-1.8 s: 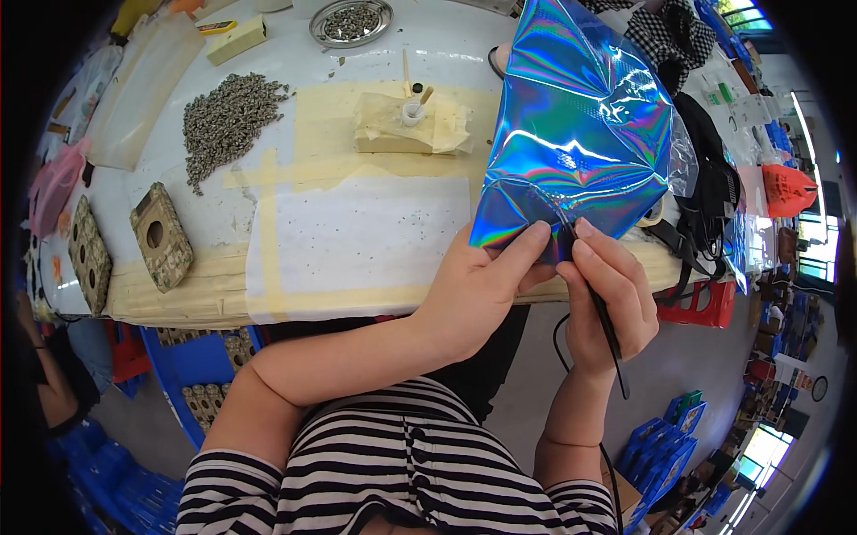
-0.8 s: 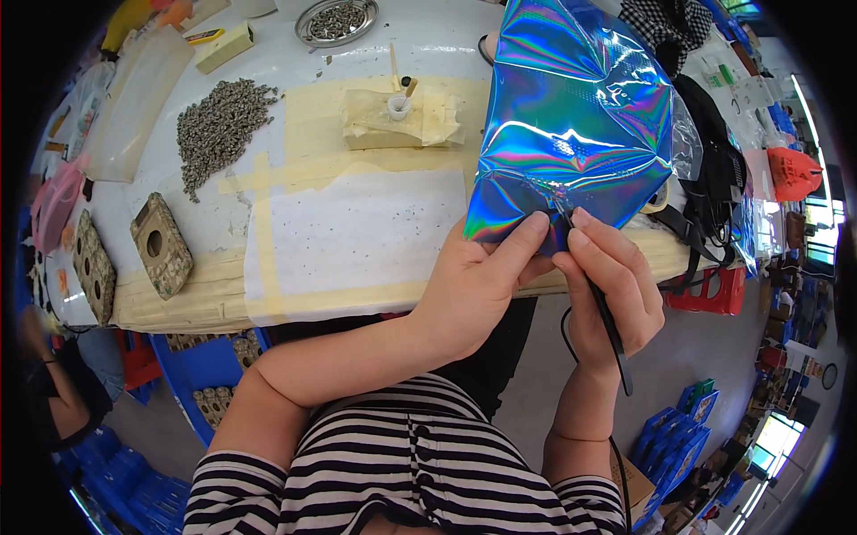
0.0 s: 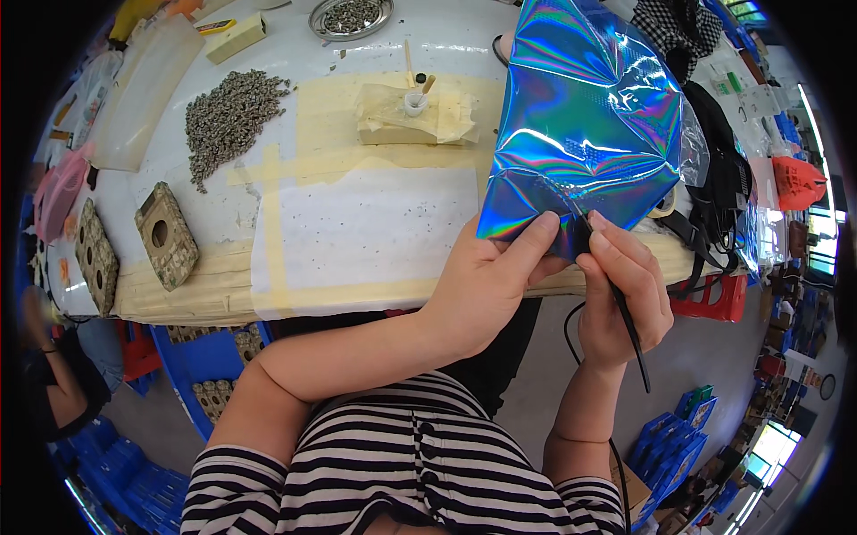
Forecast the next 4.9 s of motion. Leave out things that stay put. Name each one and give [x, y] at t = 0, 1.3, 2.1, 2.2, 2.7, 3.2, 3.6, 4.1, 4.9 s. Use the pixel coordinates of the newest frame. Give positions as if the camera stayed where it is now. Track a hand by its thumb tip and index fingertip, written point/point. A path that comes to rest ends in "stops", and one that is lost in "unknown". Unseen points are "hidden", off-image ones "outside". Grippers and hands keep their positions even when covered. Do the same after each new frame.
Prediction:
black tweezers: [617, 294] [661, 263] [617, 291] [619, 288] [600, 298] [601, 299] [614, 291] [601, 296] [619, 272]
right hand: [568, 255]/[592, 235] [589, 221]/[616, 198] [571, 247]/[596, 228] [570, 246]/[596, 226] [563, 245]/[586, 228] [561, 247]/[584, 231] [569, 249]/[592, 228] [564, 244]/[585, 227] [543, 252]/[557, 233]

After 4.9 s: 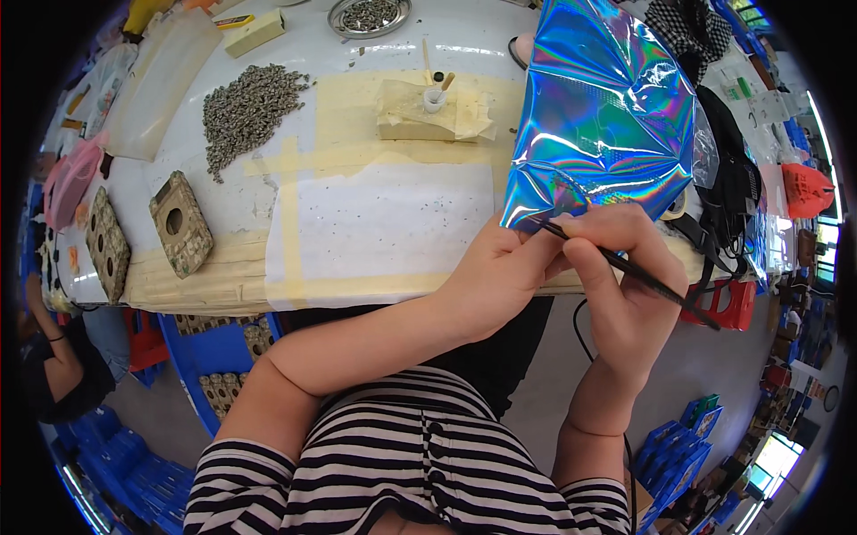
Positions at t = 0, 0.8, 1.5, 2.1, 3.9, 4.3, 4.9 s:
blue holographic sheet: [605, 118] [602, 91] [605, 115] [606, 119] [605, 126] [606, 126] [609, 100]
black tweezers: [632, 270] [602, 161] [617, 293] [619, 288] [608, 302] [619, 299] [552, 212]
left hand: [564, 223]/[585, 214] [578, 225]/[591, 203] [548, 210]/[572, 198] [547, 213]/[570, 187] [545, 211]/[567, 193] [551, 210]/[571, 188] [571, 241]/[573, 203]
right hand: [559, 249]/[573, 231] [522, 168]/[537, 159] [565, 252]/[593, 231] [569, 248]/[596, 227] [563, 251]/[588, 237] [573, 251]/[598, 234] [492, 207]/[503, 189]

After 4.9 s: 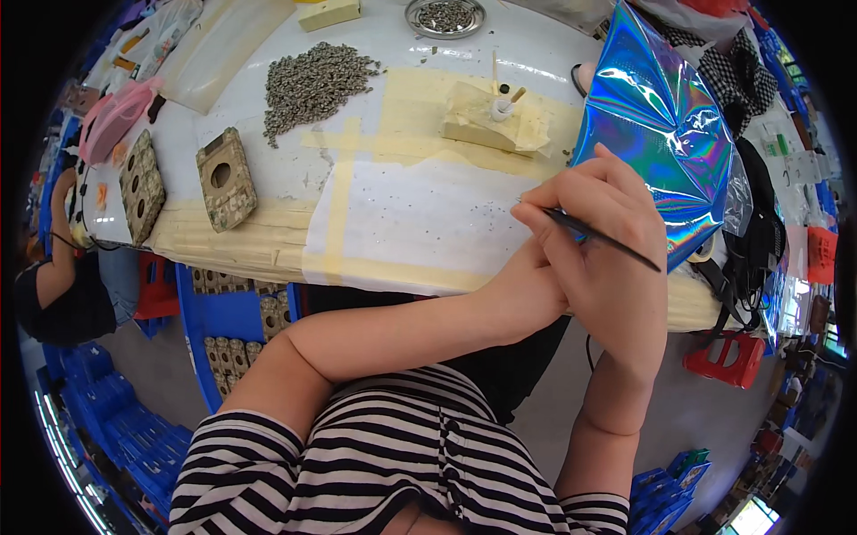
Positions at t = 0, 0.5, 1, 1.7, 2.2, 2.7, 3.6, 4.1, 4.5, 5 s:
blue holographic sheet: [656, 136] [653, 133] [641, 143] [648, 157] [648, 159] [648, 158] [654, 130] [649, 132] [644, 152] [648, 155]
black tweezers: [592, 233] [577, 203] [686, 259] [650, 310] [653, 307] [626, 313] [590, 220] [645, 232] [658, 310] [648, 309]
left hand: [603, 264]/[610, 229] [615, 267]/[617, 230] [607, 233]/[624, 220] [591, 232]/[611, 211] [593, 232]/[610, 208] [590, 233]/[611, 211] [605, 256]/[610, 222] [608, 239]/[623, 218] [595, 228]/[621, 216] [593, 229]/[617, 215]
right hand: [537, 218]/[550, 203] [530, 212]/[546, 198] [617, 228]/[644, 202] [611, 265]/[634, 247] [612, 261]/[635, 245] [601, 262]/[622, 249] [534, 217]/[548, 199] [572, 211]/[592, 187] [613, 270]/[642, 249] [605, 268]/[629, 249]

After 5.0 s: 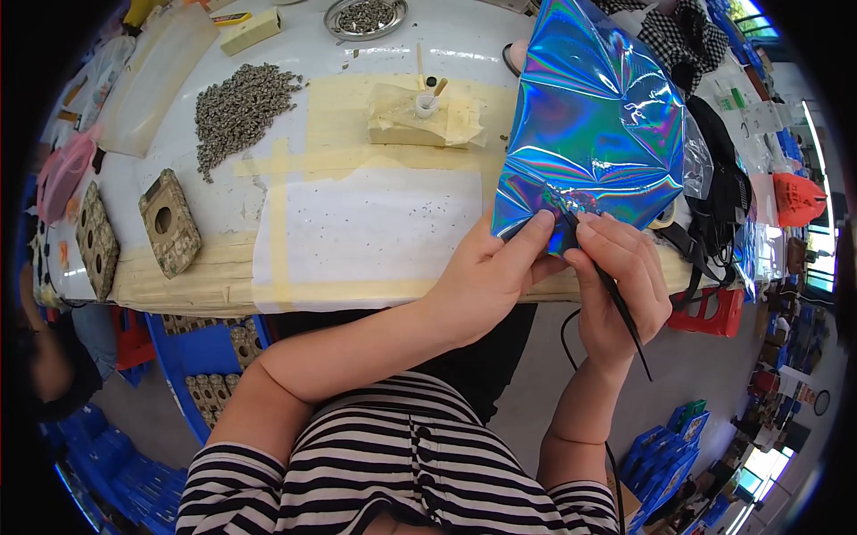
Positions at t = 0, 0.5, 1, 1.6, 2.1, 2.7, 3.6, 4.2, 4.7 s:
blue holographic sheet: [593, 128] [593, 128] [594, 129] [593, 129] [594, 106] [599, 98] [603, 112] [600, 107] [599, 97]
black tweezers: [612, 289] [614, 286] [601, 294] [599, 298] [549, 196] [531, 176] [500, 139] [485, 148] [595, 177]
left hand: [542, 213]/[567, 194] [545, 214]/[565, 189] [546, 218]/[563, 188] [546, 217]/[566, 194] [556, 242]/[561, 205] [560, 240]/[564, 201] [566, 233]/[568, 201] [567, 231]/[575, 195] [567, 226]/[579, 197]
right hand: [561, 251]/[583, 229] [563, 246]/[583, 227] [558, 248]/[578, 229] [552, 254]/[575, 237] [485, 209]/[497, 197] [461, 196]/[483, 178] [444, 173]/[468, 167] [444, 185]/[457, 171] [515, 176]/[518, 155]

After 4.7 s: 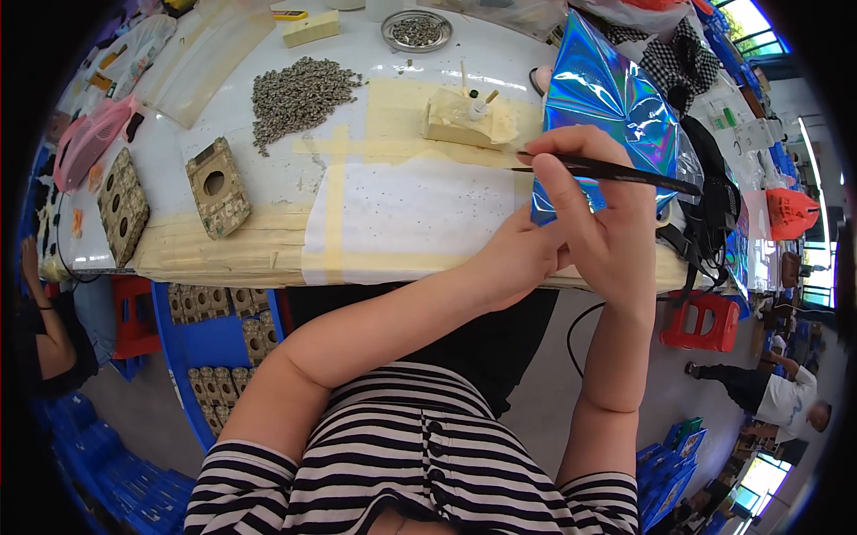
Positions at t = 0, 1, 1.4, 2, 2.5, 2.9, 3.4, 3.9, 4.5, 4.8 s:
blue holographic sheet: [609, 114] [613, 139] [614, 150] [611, 146] [611, 145] [611, 147] [611, 150] [624, 149] [611, 177] [614, 177]
black tweezers: [609, 170] [664, 278] [664, 272] [665, 273] [662, 287] [661, 273] [688, 285] [706, 241] [676, 284] [679, 309]
right hand: [550, 167]/[551, 153] [674, 238]/[662, 228] [673, 233]/[659, 224] [677, 240]/[658, 230] [682, 252]/[660, 237] [663, 280]/[662, 227] [697, 264]/[677, 240] [693, 209]/[702, 214] [666, 249]/[680, 255] [696, 284]/[690, 264]

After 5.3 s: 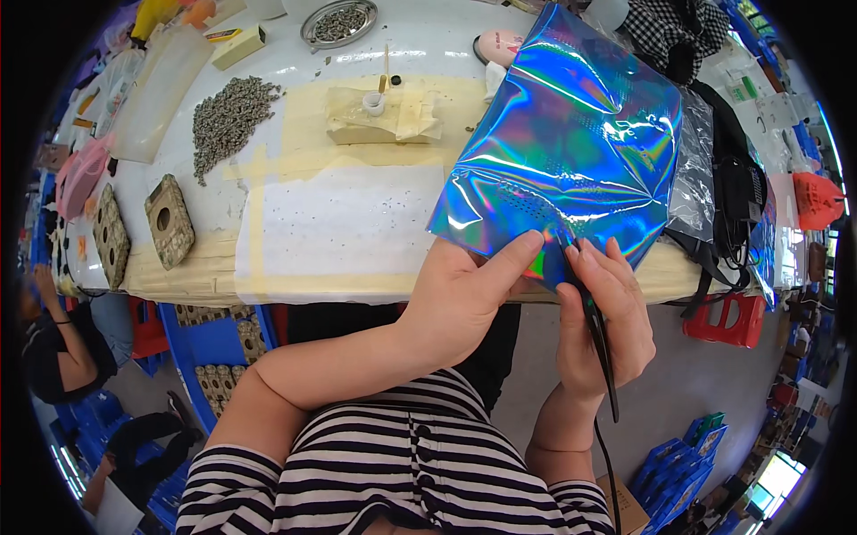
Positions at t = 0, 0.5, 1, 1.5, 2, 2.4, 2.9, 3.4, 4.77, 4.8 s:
blue holographic sheet: [569, 152] [571, 150] [568, 152] [567, 151] [564, 148] [560, 146] [559, 148] [560, 148] [572, 116] [574, 116]
black tweezers: [596, 328] [587, 315] [587, 316] [571, 319] [582, 328] [577, 325] [573, 324] [580, 326] [495, 198] [494, 197]
left hand: [535, 235]/[538, 204] [533, 238]/[541, 200] [537, 238]/[550, 207] [537, 236]/[544, 206] [539, 230]/[547, 200] [542, 238]/[553, 200] [541, 235]/[556, 216] [546, 240]/[557, 202] [561, 259]/[556, 192] [561, 258]/[557, 192]
right hand: [551, 277]/[576, 258] [550, 268]/[569, 248] [551, 268]/[568, 246] [538, 275]/[551, 251] [538, 280]/[555, 252] [543, 274]/[556, 247] [545, 268]/[556, 244] [549, 270]/[561, 246] [436, 209]/[436, 191] [436, 209]/[436, 190]

